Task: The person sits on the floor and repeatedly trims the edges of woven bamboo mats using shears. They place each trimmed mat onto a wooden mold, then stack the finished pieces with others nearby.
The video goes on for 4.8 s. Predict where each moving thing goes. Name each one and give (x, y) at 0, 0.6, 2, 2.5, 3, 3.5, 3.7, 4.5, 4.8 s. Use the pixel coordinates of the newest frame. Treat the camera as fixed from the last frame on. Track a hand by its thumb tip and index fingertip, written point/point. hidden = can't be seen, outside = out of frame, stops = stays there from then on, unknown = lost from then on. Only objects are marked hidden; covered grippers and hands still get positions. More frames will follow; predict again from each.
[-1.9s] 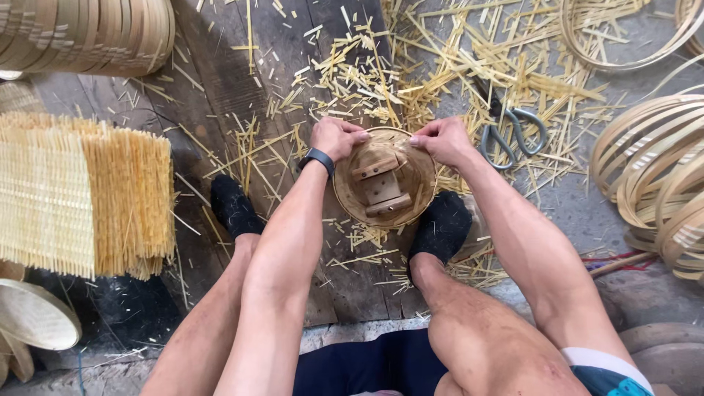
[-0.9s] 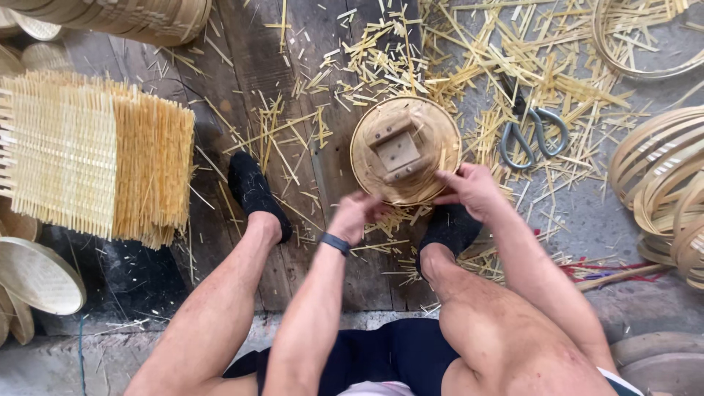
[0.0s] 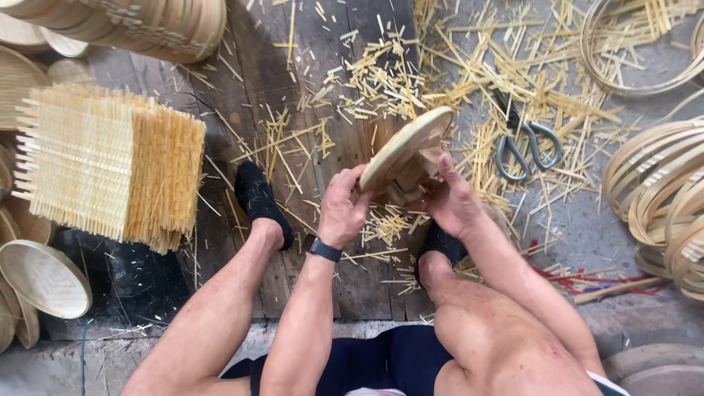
round wooden mold with handle: (412, 166) (397, 175) (420, 194) (422, 191) (373, 160) (375, 155) (375, 155) hidden hidden
round woven bamboo tray: (405, 147) (385, 148) hidden hidden hidden hidden hidden hidden hidden
woven bamboo mat: (77, 163) (77, 163) (77, 163) (77, 163) (77, 163) (65, 144) (55, 145) (352, 158) (367, 153)
left hand: (371, 195)/(368, 171) (360, 153)/(365, 142) unknown
right hand: (441, 165)/(422, 152) (412, 180)/(399, 168) (448, 202)/(432, 191) (446, 197)/(431, 183) (404, 158)/(389, 152) (429, 186)/(417, 189) (429, 185)/(417, 188) (423, 160)/(424, 154) (424, 160)/(431, 149)

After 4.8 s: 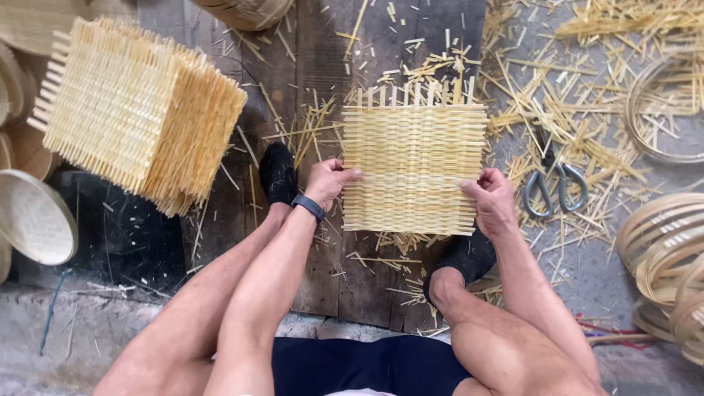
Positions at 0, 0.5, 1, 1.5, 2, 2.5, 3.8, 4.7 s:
thin bamboo hoop: (676, 108) (676, 108) outside (629, 161) (404, 234) (397, 228) (405, 174) (405, 184)
left hand: (358, 169)/(348, 164) (362, 168)/(356, 157) (324, 139)/(293, 125) (414, 109)/(440, 103) (341, 143)/(367, 150) (336, 141)/(348, 160) (362, 158)/(357, 155) (363, 168)/(355, 162)
right hand: (465, 184)/(473, 176) (537, 163)/(544, 163) (632, 176)/(627, 179) (525, 219)/(512, 207) (463, 233)/(460, 210) (482, 154)/(495, 204) (464, 166)/(472, 162) (464, 174)/(470, 170)

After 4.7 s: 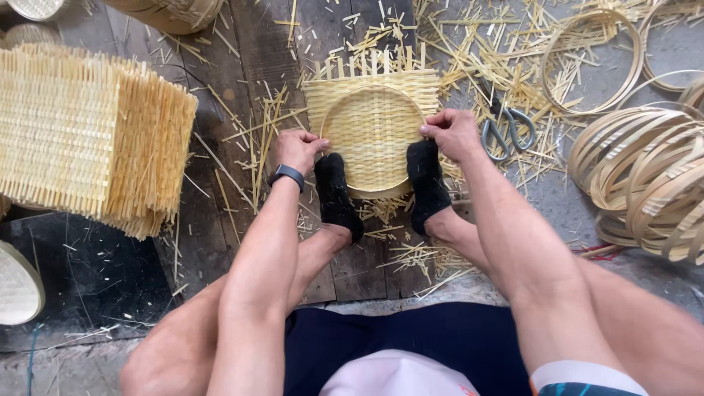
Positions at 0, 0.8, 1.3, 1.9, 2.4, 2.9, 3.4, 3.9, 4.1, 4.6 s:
round wooden mold with handle: hidden hidden hidden hidden hidden (381, 144) (384, 140) (402, 136) (404, 134) (385, 139)
woven bamboo mat: (372, 130) (384, 122) (375, 136) (373, 146) (378, 142) (380, 149) (387, 143) (403, 136) (401, 137) (386, 142)
thin bamboo hoop: (373, 140) (380, 129) (375, 137) (375, 145) (378, 142) (381, 148) (387, 141) (403, 135) (403, 136) (385, 142)
gray-handled metal shears: (498, 112) (498, 112) (498, 112) (498, 112) (498, 112) (498, 112) (498, 112) (498, 112) (500, 116) (491, 133)
left hand: (327, 143)/(317, 140) (370, 81)/(359, 91) (368, 81)/(360, 97) (326, 130)/(324, 142) (345, 129)/(337, 113) (377, 198)/(381, 189) (298, 157)/(297, 150) (392, 149)/(360, 128) (420, 164)/(384, 122) (403, 163)/(370, 115)
right hand: (422, 128)/(427, 124) (359, 167)/(358, 132) (385, 77)/(392, 102) (330, 99)/(344, 101) (433, 53)/(443, 70) (433, 156)/(442, 118) (374, 171)/(387, 106) (397, 166)/(419, 106) (468, 138)/(497, 118) (492, 165)/(507, 150)

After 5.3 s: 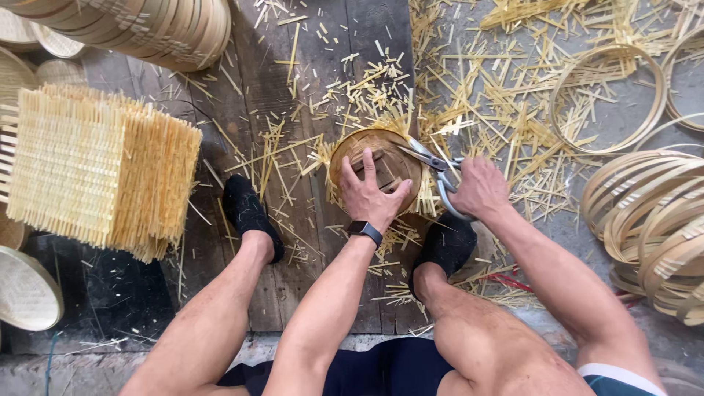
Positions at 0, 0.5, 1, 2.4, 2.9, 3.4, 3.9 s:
gray-handled metal shears: (438, 166) (452, 164) (453, 158) (447, 157) (450, 157) (451, 157) (443, 152)
left hand: (408, 183)/(367, 146) (408, 197)/(387, 150) (397, 207)/(402, 156) (400, 203)/(391, 165) (398, 186)/(353, 156) (402, 196)/(370, 148) (394, 209)/(385, 152)
right hand: (446, 186)/(471, 174) (460, 166)/(478, 163) (469, 159)/(485, 160) (463, 164)/(481, 159) (478, 166)/(485, 159) (469, 162)/(485, 162) (454, 165)/(476, 153)

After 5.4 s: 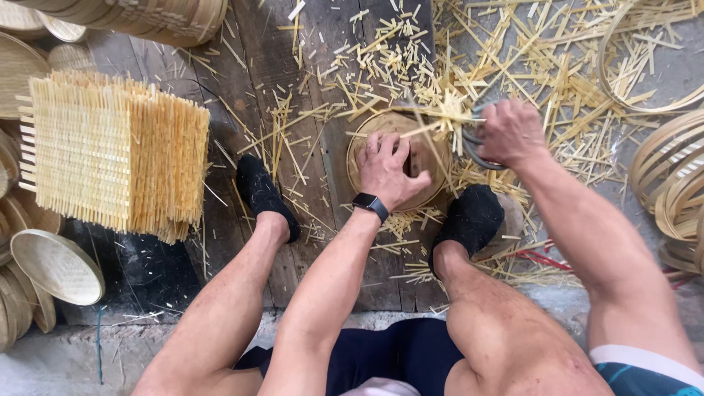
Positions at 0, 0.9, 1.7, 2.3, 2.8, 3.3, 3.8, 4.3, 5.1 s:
round wooden mold with handle: (397, 161) (396, 166) (397, 167) (402, 169) (398, 172) (403, 160) (403, 158) (406, 152) (477, 141)
woven bamboo mat: (397, 161) (396, 167) (398, 167) (402, 169) (398, 172) (404, 160) (404, 158) (397, 149) (372, 147)
thin bamboo hoop: (397, 161) (396, 167) (398, 167) (402, 169) (398, 172) (404, 160) (404, 158) (398, 150) (372, 147)
gray-handled metal shears: (466, 126) (448, 125) (537, 85) stops
left hand: (422, 177)/(409, 140) (406, 200)/(422, 164) (374, 121)/(365, 113) (390, 123)/(386, 117) (353, 166)/(350, 165) (353, 175)/(357, 175) (398, 206)/(402, 207) (365, 190)/(354, 183) (318, 126)/(333, 141)
right hand: (484, 127)/(501, 123) (469, 137)/(492, 123) (460, 148)/(467, 139) (442, 151)/(449, 151) (443, 174)/(445, 173) (447, 175)/(442, 170) (439, 180)/(439, 187) (405, 179)/(451, 118) (493, 147)/(492, 122)

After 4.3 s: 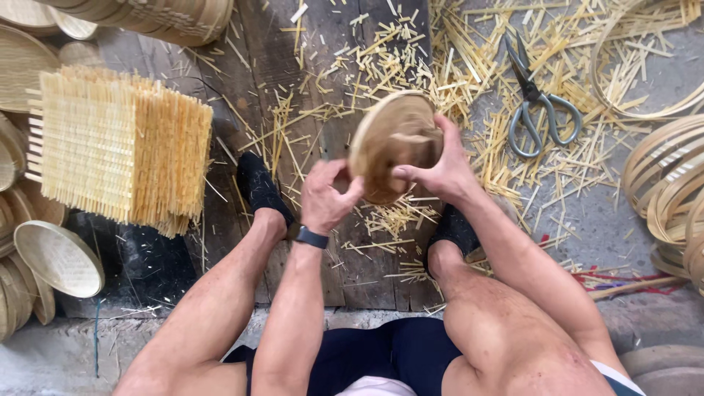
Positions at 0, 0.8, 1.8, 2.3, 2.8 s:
round wooden mold with handle: (400, 148) (468, 137) (515, 138) (514, 133) (520, 128)
woven bamboo mat: (392, 145) (368, 145) outside hidden hidden
thin bamboo hoop: (393, 146) (368, 145) outside hidden hidden
left hand: (360, 185)/(350, 177) (317, 123)/(331, 139) (229, 47)/(237, 33) unknown
right hand: (399, 173)/(444, 117) (483, 143)/(483, 121) (494, 145)/(534, 116) (495, 144)/(536, 113) (500, 137)/(546, 105)

